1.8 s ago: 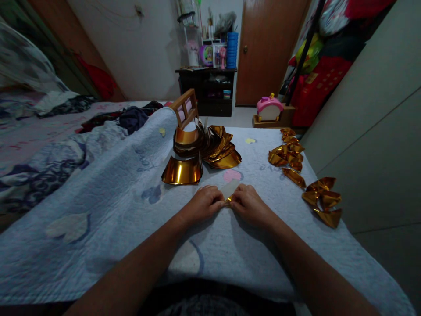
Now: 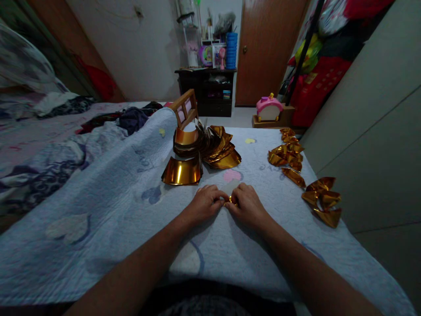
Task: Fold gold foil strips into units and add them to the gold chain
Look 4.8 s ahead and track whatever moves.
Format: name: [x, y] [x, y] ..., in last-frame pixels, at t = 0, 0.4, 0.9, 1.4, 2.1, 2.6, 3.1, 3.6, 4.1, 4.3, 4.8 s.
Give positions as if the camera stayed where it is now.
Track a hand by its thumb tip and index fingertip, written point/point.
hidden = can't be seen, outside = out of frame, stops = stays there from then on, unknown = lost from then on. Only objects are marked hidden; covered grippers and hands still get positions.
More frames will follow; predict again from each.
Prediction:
small gold foil sheet with white backing: [230, 199] [229, 201] [231, 202] [233, 201] [230, 198] [228, 196] [229, 192] [233, 193] [232, 184] stops
left hand: [223, 202]/[228, 201] [224, 203]/[229, 201] [225, 204]/[229, 202] [228, 208]/[230, 203] [228, 207]/[227, 201] [224, 199]/[220, 196] [224, 194]/[225, 196] [220, 191]/[224, 191] [224, 188]/[221, 186] [229, 191]/[225, 189] [228, 195]/[225, 183]
right hand: [227, 203]/[232, 204] [228, 202]/[231, 201] [235, 202]/[233, 200] [246, 197]/[238, 199] [237, 196]/[233, 195] [237, 194]/[233, 195] [240, 195]/[234, 192] [244, 198]/[236, 193] [237, 197]/[231, 183] [234, 196]/[230, 185] [238, 190]/[230, 189]

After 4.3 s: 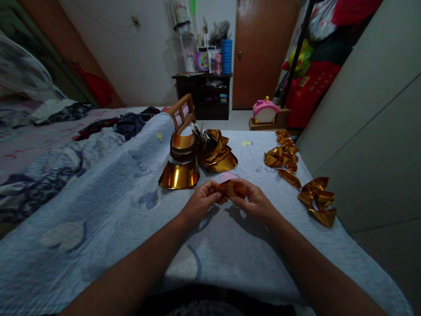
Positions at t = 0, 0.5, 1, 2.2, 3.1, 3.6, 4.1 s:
small gold foil sheet with white backing: [231, 189] [231, 187] [229, 197] [230, 198] [227, 198] [228, 198] [231, 199]
left hand: [225, 194]/[222, 192] [225, 197]/[222, 186] [223, 199]/[226, 195] [216, 205]/[225, 201] [213, 206]/[223, 205] [213, 206]/[224, 204] [222, 203]/[227, 208]
right hand: [230, 198]/[226, 187] [234, 192]/[227, 192] [235, 195]/[227, 189] [244, 198]/[235, 189] [237, 198]/[232, 199] stops

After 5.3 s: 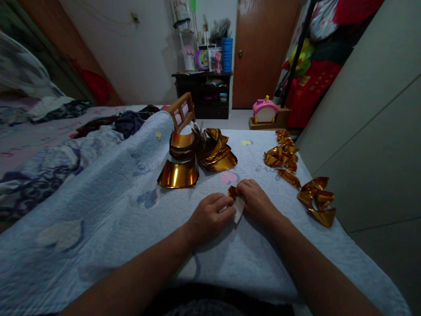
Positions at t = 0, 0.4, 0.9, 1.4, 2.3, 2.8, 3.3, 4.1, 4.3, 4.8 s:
small gold foil sheet with white backing: [236, 201] [234, 199] [234, 197] [231, 197] [228, 191] stops
left hand: [232, 210]/[234, 214] [226, 208]/[226, 212] [223, 209]/[227, 209] [223, 208]/[227, 209] [228, 209]/[232, 206] [228, 204]/[231, 204] stops
right hand: [239, 197]/[237, 199] [245, 197]/[239, 196] [247, 197]/[240, 196] [242, 200]/[235, 198] [233, 209]/[232, 207] [233, 202]/[229, 206] [233, 200]/[231, 202] stops

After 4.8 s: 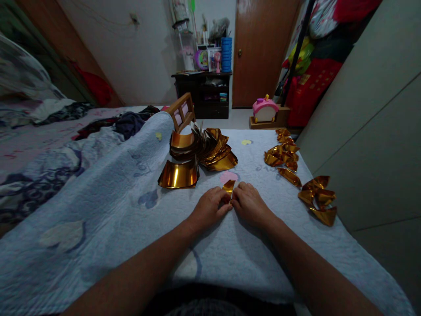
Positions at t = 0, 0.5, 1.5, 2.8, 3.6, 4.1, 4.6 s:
small gold foil sheet with white backing: [230, 190] [229, 190] [230, 192] [231, 194] [234, 202] [237, 203] [236, 204]
left hand: [230, 205]/[230, 204] [230, 205]/[229, 204] [229, 206]/[232, 206] [229, 204]/[233, 189] [228, 208]/[230, 187] [232, 207]/[238, 198] [231, 207]/[240, 197]
right hand: [232, 198]/[233, 201] [233, 200]/[233, 200] [236, 198]/[241, 193] [237, 199]/[236, 182] [239, 195]/[236, 178] [244, 191]/[241, 187] [244, 192]/[240, 193]

